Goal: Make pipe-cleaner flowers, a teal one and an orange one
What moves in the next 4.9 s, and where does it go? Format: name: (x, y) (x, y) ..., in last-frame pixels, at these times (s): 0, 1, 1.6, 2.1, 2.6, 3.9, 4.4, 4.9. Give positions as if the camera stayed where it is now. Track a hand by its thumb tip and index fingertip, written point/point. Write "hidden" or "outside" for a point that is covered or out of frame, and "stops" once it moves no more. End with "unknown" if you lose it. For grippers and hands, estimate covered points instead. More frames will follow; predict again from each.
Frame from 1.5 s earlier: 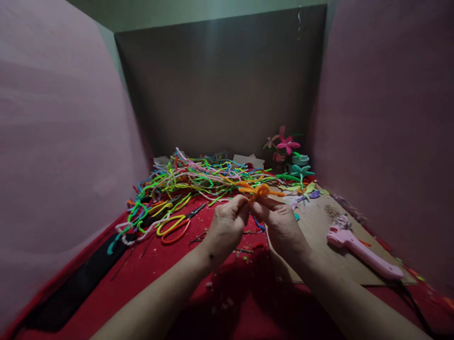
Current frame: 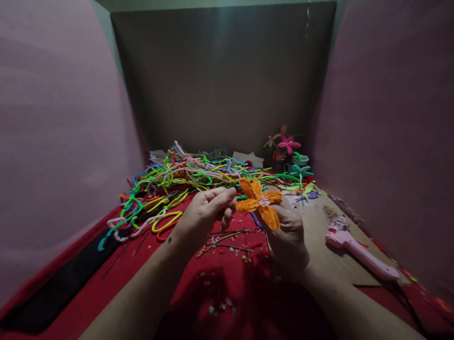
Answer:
orange pipe-cleaner flower: (261, 202) (255, 205) (256, 213) (262, 200) (262, 194) (258, 194) (259, 198) (252, 204)
left hand: (237, 195)/(237, 212) (266, 226)/(258, 228) (241, 193)/(245, 211) (244, 202)/(243, 211) (258, 219)/(255, 209) (255, 212)/(255, 212) (235, 191)/(234, 199) (232, 189)/(227, 212)
right hand: (257, 211)/(253, 220) (256, 218)/(253, 224) (261, 222)/(250, 221) (259, 210)/(258, 221) (257, 202)/(252, 206) (255, 201)/(251, 200) (256, 209)/(251, 210) (253, 214)/(247, 207)

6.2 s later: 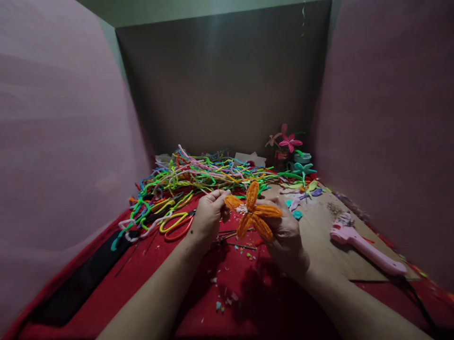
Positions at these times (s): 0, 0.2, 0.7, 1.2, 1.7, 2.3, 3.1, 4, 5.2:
orange pipe-cleaner flower: (250, 210) (250, 211) (252, 207) (250, 209) (251, 209) (252, 208) (263, 201) (263, 198) (261, 196)
left hand: (233, 192)/(230, 200) (221, 185)/(219, 190) (247, 215)/(246, 216) (247, 214)/(243, 220) (241, 211)/(243, 215) (245, 213)/(247, 214) (228, 199)/(234, 195) (251, 215)/(255, 214) (256, 215)/(255, 218)
right hand: (254, 220)/(246, 211) (254, 221)/(246, 214) (253, 215)/(247, 212) (251, 216)/(246, 215) (253, 217)/(245, 217) (254, 217)/(246, 217) (264, 211)/(261, 204) (259, 202)/(258, 208) (256, 201)/(253, 204)

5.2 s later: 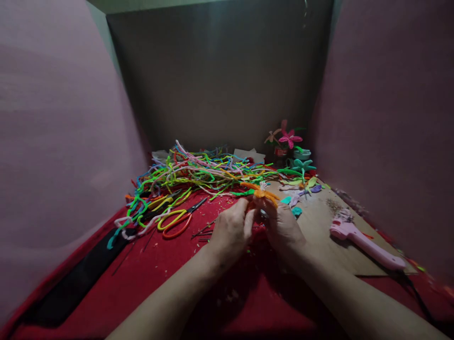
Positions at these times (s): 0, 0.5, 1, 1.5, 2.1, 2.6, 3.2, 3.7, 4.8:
orange pipe-cleaner flower: (262, 193) (252, 188) (249, 188) (253, 189) (254, 190) (256, 192) (250, 191) (254, 191) (260, 196)
left hand: (257, 211)/(256, 215) (247, 201)/(251, 211) (252, 200)/(248, 212) (250, 204)/(252, 209) (249, 205)/(253, 213) (250, 211)/(250, 220) (253, 201)/(251, 213) (249, 204)/(250, 213) (242, 201)/(245, 194)
right hand: (257, 198)/(253, 200) (248, 198)/(245, 200) (251, 196)/(251, 212) (253, 197)/(250, 201) (251, 199)/(252, 208) (252, 202)/(250, 201) (250, 201)/(245, 199) (250, 200)/(247, 198) (254, 206)/(248, 209)

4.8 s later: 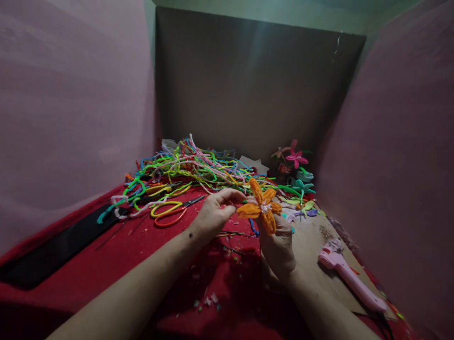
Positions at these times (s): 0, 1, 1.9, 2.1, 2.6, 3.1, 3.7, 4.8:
orange pipe-cleaner flower: (262, 207) (252, 211) (258, 200) (258, 200) (257, 199) (255, 197) stops
left hand: (243, 207)/(248, 202) (234, 185)/(237, 190) (250, 220)/(250, 216) (245, 217)/(247, 220) (246, 214)/(249, 221) (251, 209)/(245, 218) (251, 218)/(249, 214) (251, 208)/(248, 217)
right hand: (254, 215)/(247, 217) (248, 221)/(244, 219) (255, 206)/(250, 202) (254, 206)/(250, 202) (251, 208)/(246, 206) (251, 207)/(248, 202) (254, 206)/(250, 207) (253, 206)/(247, 203)

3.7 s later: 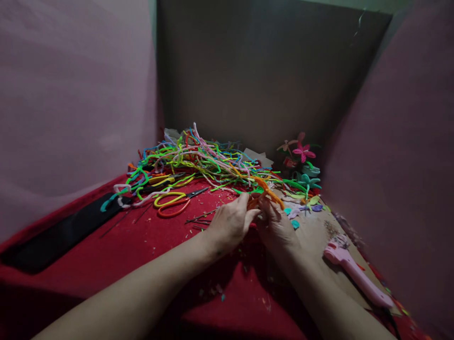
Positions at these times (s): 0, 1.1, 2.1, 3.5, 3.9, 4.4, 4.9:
left hand: (257, 211)/(255, 206) (258, 200)/(254, 209) (260, 209)/(262, 211) (264, 214)/(263, 215) (262, 211)/(260, 215) (260, 214)/(266, 207) (248, 213)/(248, 213)

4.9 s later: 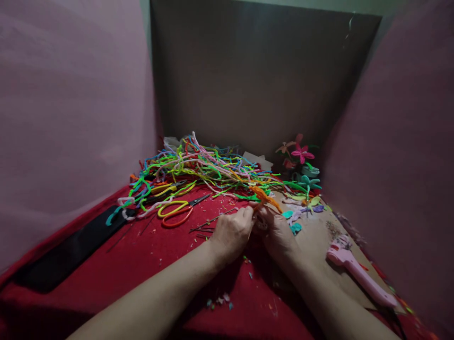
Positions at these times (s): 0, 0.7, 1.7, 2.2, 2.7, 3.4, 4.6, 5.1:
left hand: (250, 220)/(250, 219) (250, 219)/(250, 218) (262, 211)/(264, 216) (259, 211)/(255, 221) (263, 213)/(264, 226) (253, 215)/(260, 212) (259, 208)/(256, 222) (254, 212)/(257, 216)
right hand: (260, 208)/(254, 208) (260, 208)/(256, 206) (259, 210)/(253, 207) (261, 208)/(259, 212) (262, 209)/(257, 207) (258, 210)/(254, 215) (256, 212)/(250, 207) (260, 210)/(258, 216)

